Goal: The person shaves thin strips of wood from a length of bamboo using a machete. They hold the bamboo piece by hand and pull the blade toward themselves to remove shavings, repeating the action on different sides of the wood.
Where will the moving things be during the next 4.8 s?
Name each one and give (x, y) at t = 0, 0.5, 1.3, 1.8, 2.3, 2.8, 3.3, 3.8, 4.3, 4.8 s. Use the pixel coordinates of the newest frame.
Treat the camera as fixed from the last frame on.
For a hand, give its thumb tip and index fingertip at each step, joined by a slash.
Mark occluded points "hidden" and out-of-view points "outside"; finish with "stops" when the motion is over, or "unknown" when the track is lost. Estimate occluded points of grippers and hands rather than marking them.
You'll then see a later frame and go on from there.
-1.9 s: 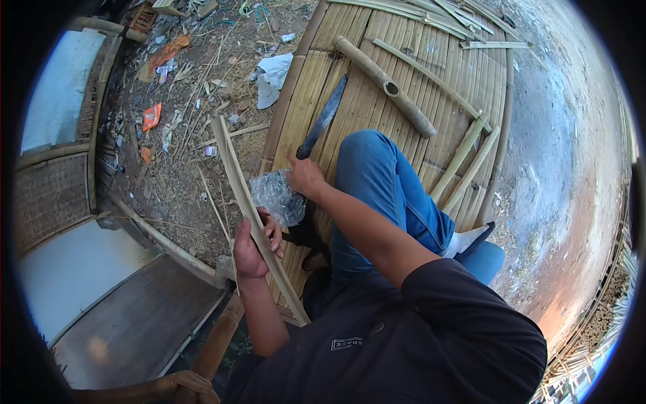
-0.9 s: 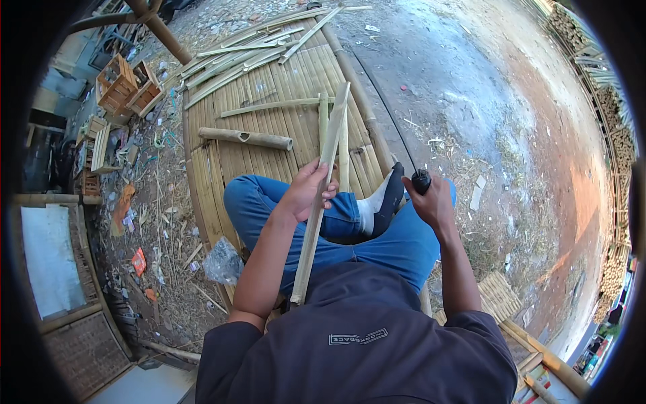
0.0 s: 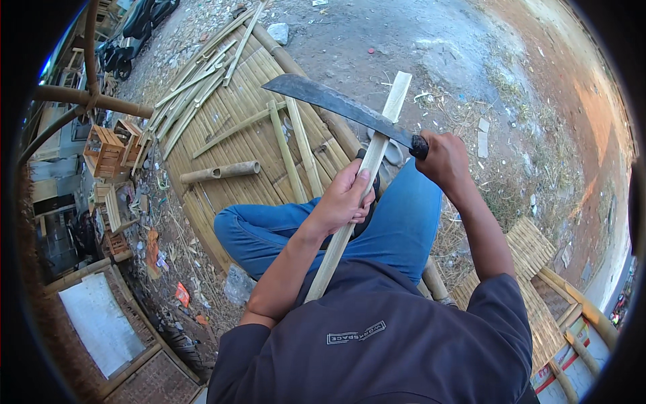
machete with black handle: (351, 111) (477, 61) (343, 139) (371, 124) (491, 60) (327, 157) (339, 159) (352, 148) (383, 121) (568, 101)
flat split bamboo strip: (364, 180) (369, 199) (352, 193) (361, 197) (327, 206) (338, 204) (345, 209) (356, 204) (354, 208) (293, 209)
left hand: (369, 170)/(374, 181) (362, 197)/(371, 204) (352, 191)/(351, 200) (361, 193)/(358, 203) (330, 206)/(333, 214) (342, 205)/(344, 211) (351, 211)/(351, 212) (358, 210)/(358, 214) (359, 209)/(358, 208) (300, 214)/(304, 216)
right hand: (424, 151)/(427, 149) (499, 104)/(502, 105) (420, 171)/(423, 161) (453, 144)/(457, 137) (503, 104)/(513, 97) (392, 183)/(401, 178) (411, 164)/(418, 165) (434, 160)/(435, 154) (453, 133)/(460, 134) (558, 123)/(563, 134)

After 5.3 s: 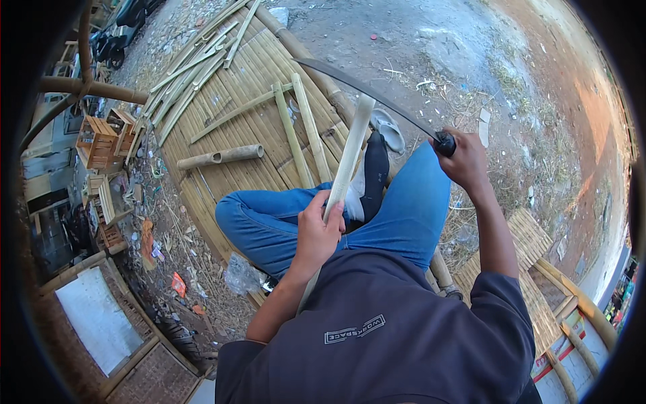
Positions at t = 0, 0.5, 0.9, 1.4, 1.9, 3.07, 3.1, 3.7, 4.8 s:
machete with black handle: (385, 102) (341, 123) (374, 100) (486, 47) (385, 71) (321, 152) (324, 147) (344, 136) (444, 81)
flat split bamboo strip: (336, 197) (349, 197) (362, 197) (344, 174) (344, 172) (351, 163) (352, 162) (367, 152) (242, 120)
left hand: (341, 202)/(342, 199) (350, 207)/(350, 206) (362, 203)/(360, 200) (343, 186)/(347, 188) (338, 191)/(345, 190) (354, 170)/(354, 159) (355, 169)/(355, 157) (373, 158)/(364, 150) (252, 120)/(253, 111)
right hand: (431, 140)/(445, 143) (421, 136)/(425, 133) (453, 117)/(457, 110) (489, 92)/(500, 102) (420, 127)/(433, 136) (407, 160)/(413, 156) (410, 159)/(415, 154) (428, 143)/(437, 138) (426, 129)/(435, 146)

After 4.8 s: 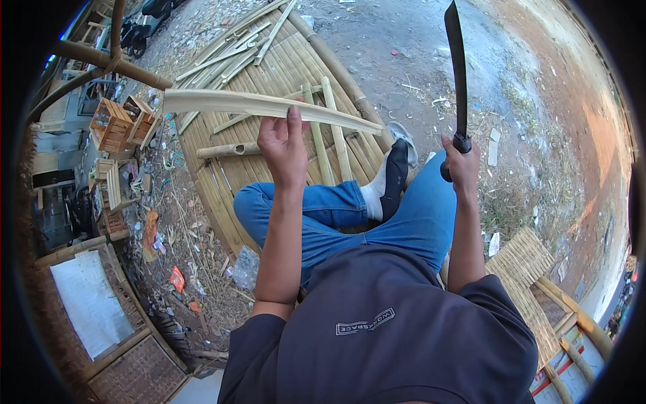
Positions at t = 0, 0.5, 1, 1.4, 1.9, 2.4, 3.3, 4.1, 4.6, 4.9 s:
machete with black handle: (461, 93) (445, 110) (420, 116) (379, 128) (320, 197) (348, 155) (344, 139) (378, 107) (464, 51) (360, 123)
flat split bamboo strip: (283, 107) (311, 182) (336, 199) (339, 198) (343, 181) (362, 181) (358, 177) (373, 182) (358, 183) (371, 171)
left hand: (292, 107)/(293, 101) (322, 188)/(314, 168) (315, 209)/(337, 198) (340, 231)/(347, 233) (341, 212)/(345, 215) (356, 219)/(363, 224) (353, 223)/(361, 230) (353, 243)/(357, 249) (334, 245)/(338, 249) (351, 228)/(356, 237)
right hand: (443, 136)/(451, 152) (430, 146)/(438, 160) (415, 159)/(425, 167) (399, 178)/(410, 180) (384, 206)/(384, 197) (416, 179)/(415, 169) (423, 154)/(425, 148) (452, 129)/(451, 123) (486, 92)/(490, 92) (430, 160)/(432, 153)

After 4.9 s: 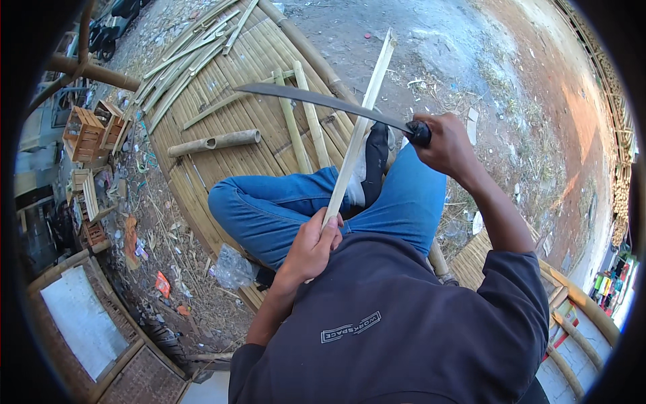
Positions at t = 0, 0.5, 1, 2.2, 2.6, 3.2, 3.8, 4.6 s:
machete with black handle: (338, 104) (315, 152) (321, 125) (433, 28) (321, 145) (295, 178) (289, 179) (322, 91)
flat split bamboo strip: (352, 154) (347, 148) (340, 145) (333, 162) (326, 160) (339, 159) (336, 149) (325, 151)
left hand: (334, 216)/(341, 225) (338, 211)/(337, 210) (331, 215)/(332, 213) (323, 222)/(336, 206) (344, 193)/(340, 186) (352, 206)/(348, 196) (343, 209)/(338, 183) (337, 226)/(328, 199)
right hand: (415, 140)/(416, 132) (406, 153)/(409, 145) (415, 127)/(418, 118) (452, 74)/(462, 80) (383, 174)/(383, 166) (373, 193)/(371, 181) (370, 178)/(372, 166) (394, 110)/(404, 110)

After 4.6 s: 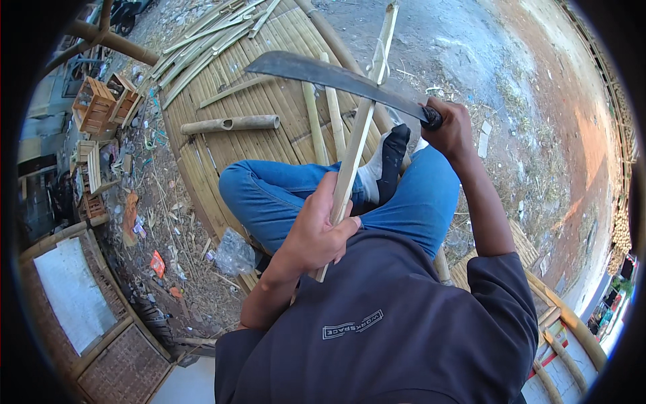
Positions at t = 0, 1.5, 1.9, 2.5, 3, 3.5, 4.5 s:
machete with black handle: (353, 84) (329, 114) (362, 80) (414, 30) (379, 18) (397, 18) (427, 72)
flat split bamboo strip: (356, 141) (374, 145) (373, 149) (379, 144) (352, 133) (367, 135) (338, 164)
left hand: (359, 217)/(353, 190) (360, 218)/(360, 196) (353, 226)/(355, 202) (355, 233)/(355, 207) (338, 196)/(326, 194) (340, 205)/(329, 204) (325, 206)/(321, 205)
right hand: (422, 112)/(431, 114) (410, 130)/(421, 131) (434, 111)/(443, 108) (465, 79)/(469, 76) (445, 77)/(450, 70) (464, 69)/(473, 60) (444, 120)/(451, 125)

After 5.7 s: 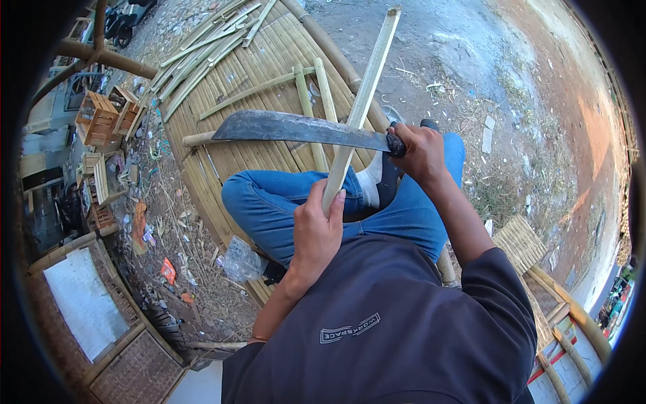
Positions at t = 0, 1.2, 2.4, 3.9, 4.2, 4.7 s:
machete with black handle: (318, 131) (445, 12) (430, 5) (533, 33) (513, 44) (380, 86)
flat split bamboo strip: (346, 149) (378, 151) (366, 179) (324, 204) (335, 191) (353, 164)
left hand: (341, 191)/(335, 185) (349, 222)/(339, 208) (331, 242)/(330, 236) (307, 259)/(305, 251) (312, 243)/(322, 245) (331, 203)/(343, 207)
right hand: (389, 137)/(400, 139) (483, 60)/(490, 62) (466, 49)/(471, 50) (503, 65)/(506, 71) (509, 82)/(518, 94) (412, 135)/(427, 144)

